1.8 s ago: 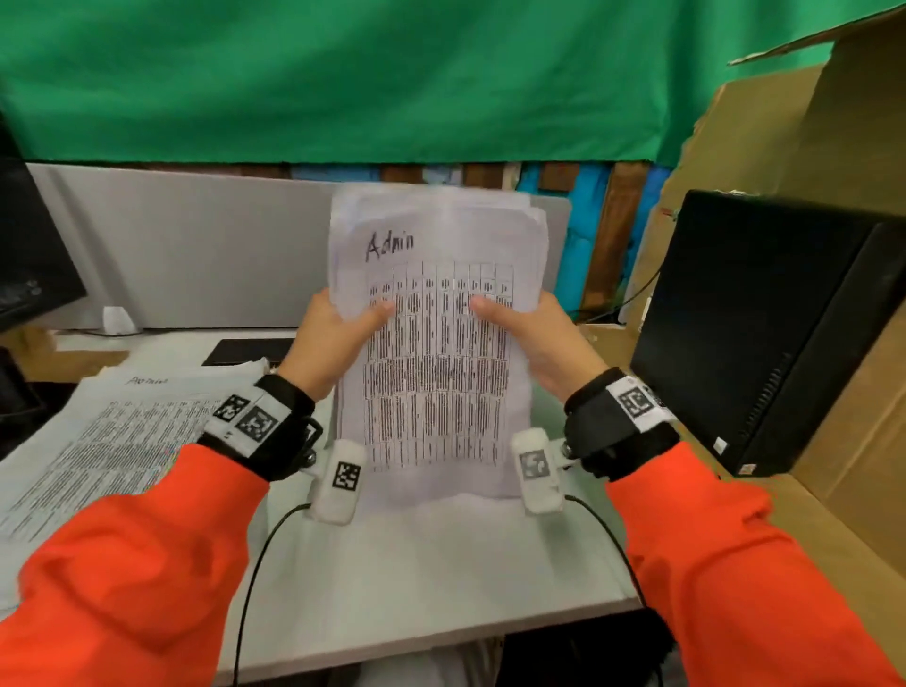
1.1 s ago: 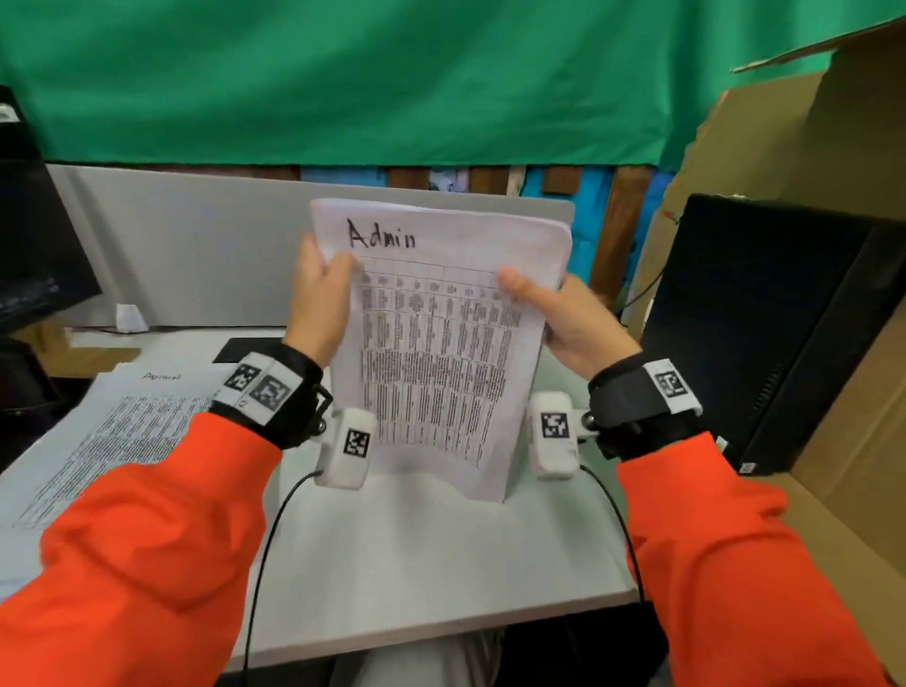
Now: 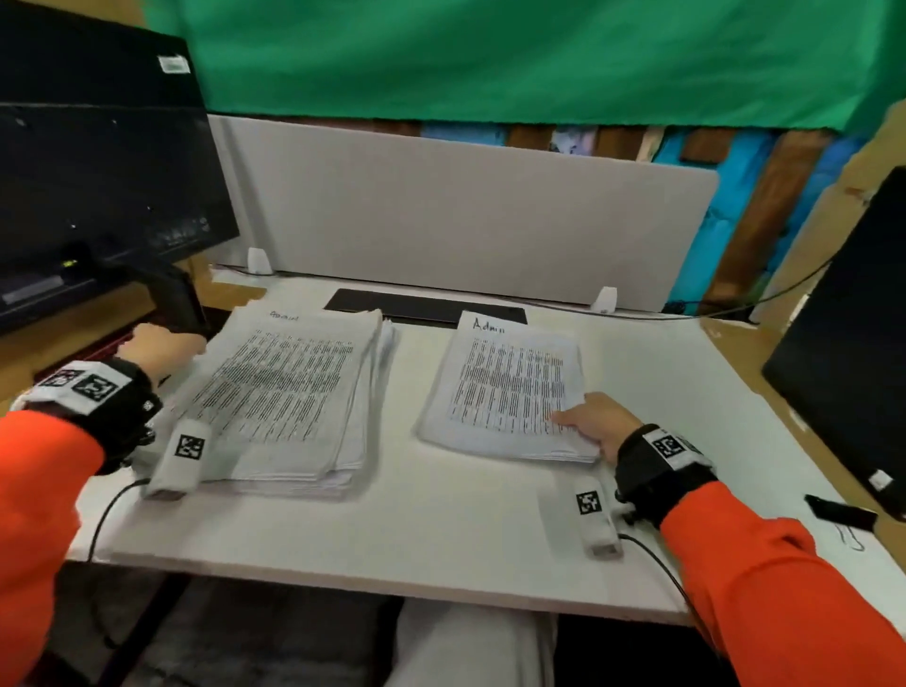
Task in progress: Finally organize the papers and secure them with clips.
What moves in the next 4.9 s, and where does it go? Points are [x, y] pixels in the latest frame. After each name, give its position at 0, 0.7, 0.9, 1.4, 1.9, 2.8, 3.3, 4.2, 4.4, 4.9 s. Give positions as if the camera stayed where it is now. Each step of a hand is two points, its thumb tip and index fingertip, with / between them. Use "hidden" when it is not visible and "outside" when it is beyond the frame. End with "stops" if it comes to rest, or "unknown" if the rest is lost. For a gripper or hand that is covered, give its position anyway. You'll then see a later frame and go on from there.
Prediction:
paper stack labeled Admin: [510, 387] [458, 339] [474, 385] [532, 298] [542, 300] [533, 306] [569, 279] [516, 351] stops
second, looser paper stack: [280, 394] [454, 452] [474, 469] hidden hidden hidden hidden hidden hidden hidden
left hand: [213, 350]/[176, 354] [409, 418]/[401, 408] [417, 386]/[418, 391] [452, 325]/[448, 294] [420, 218]/[425, 213] [488, 261]/[487, 261] [456, 331]/[461, 315] [404, 330]/[413, 314] [405, 312]/[415, 289] [394, 316]/[408, 285]
right hand: [543, 416]/[559, 412] [521, 382]/[512, 369] [546, 410]/[564, 384] [585, 317]/[575, 313] [611, 251]/[603, 239] [573, 263]/[584, 260] [651, 302]/[656, 274] [627, 345]/[611, 338] [634, 422]/[638, 340] [647, 373]/[621, 334]

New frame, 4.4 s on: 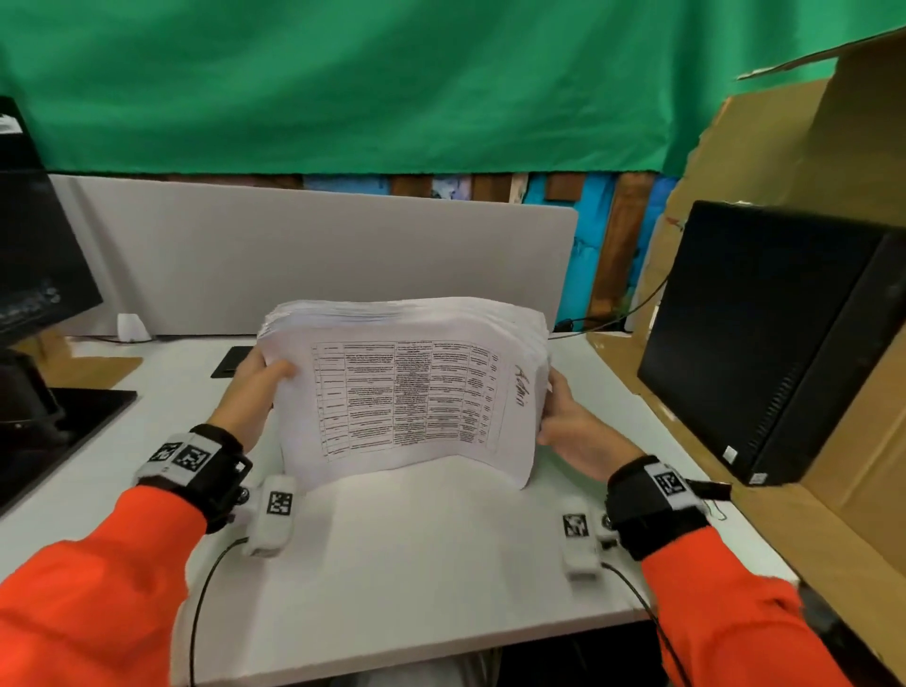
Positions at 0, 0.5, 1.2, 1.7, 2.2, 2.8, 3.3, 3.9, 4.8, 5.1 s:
paper stack labeled Admin: [408, 392] [407, 400] [426, 386] [495, 399] [513, 465] [565, 529] [563, 531] [524, 538] [522, 543] [530, 488]
black binder clip: [712, 492] [712, 492] hidden hidden [704, 491] [620, 452] [562, 314] [462, 406] [520, 405] [539, 326]
left hand: [295, 368]/[304, 343] [281, 374]/[294, 341] [316, 357]/[313, 352] [382, 370]/[368, 354] [407, 410]/[414, 398] [461, 432]/[465, 427] [458, 430]/[462, 424] [479, 397]/[475, 411] [471, 433]/[476, 436] [484, 364]/[489, 344]
right hand: [528, 442]/[524, 364] [533, 394]/[507, 361] [519, 358]/[517, 344] [569, 412]/[574, 418] [699, 479]/[696, 457] [622, 449]/[632, 426] [570, 302]/[569, 304] [482, 384]/[469, 387] [527, 390]/[521, 395] [569, 268]/[571, 306]

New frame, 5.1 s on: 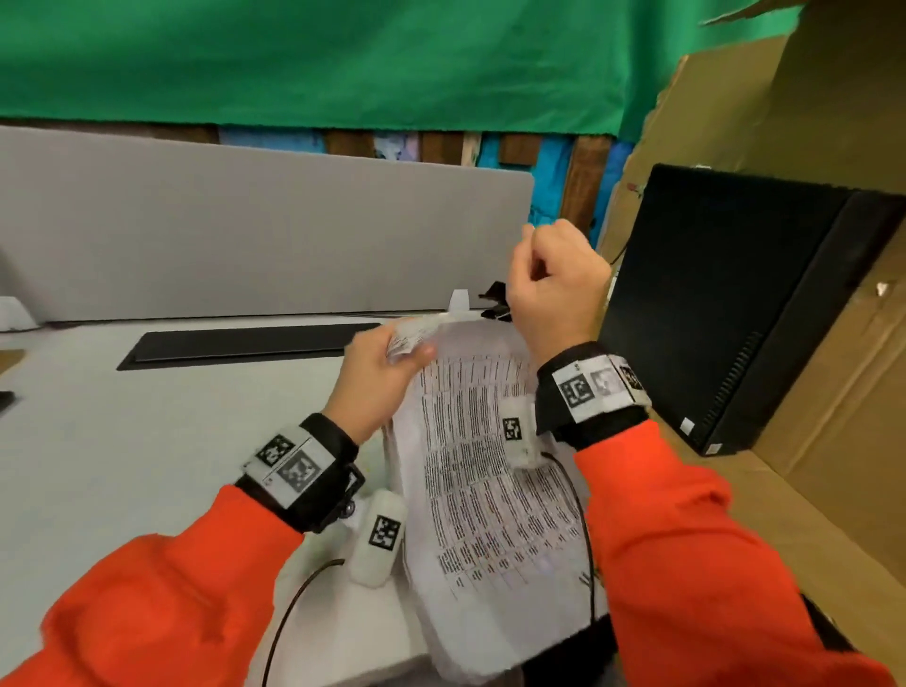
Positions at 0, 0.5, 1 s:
paper stack labeled Admin: [488, 489] [503, 484] [259, 385]
black binder clip: [495, 300] [511, 215] [328, 100]
left hand: [434, 346]/[440, 322] [453, 242]/[488, 184] [231, 111]/[229, 63]
right hand: [529, 232]/[532, 276] [519, 58]/[552, 144] [472, 116]/[526, 81]

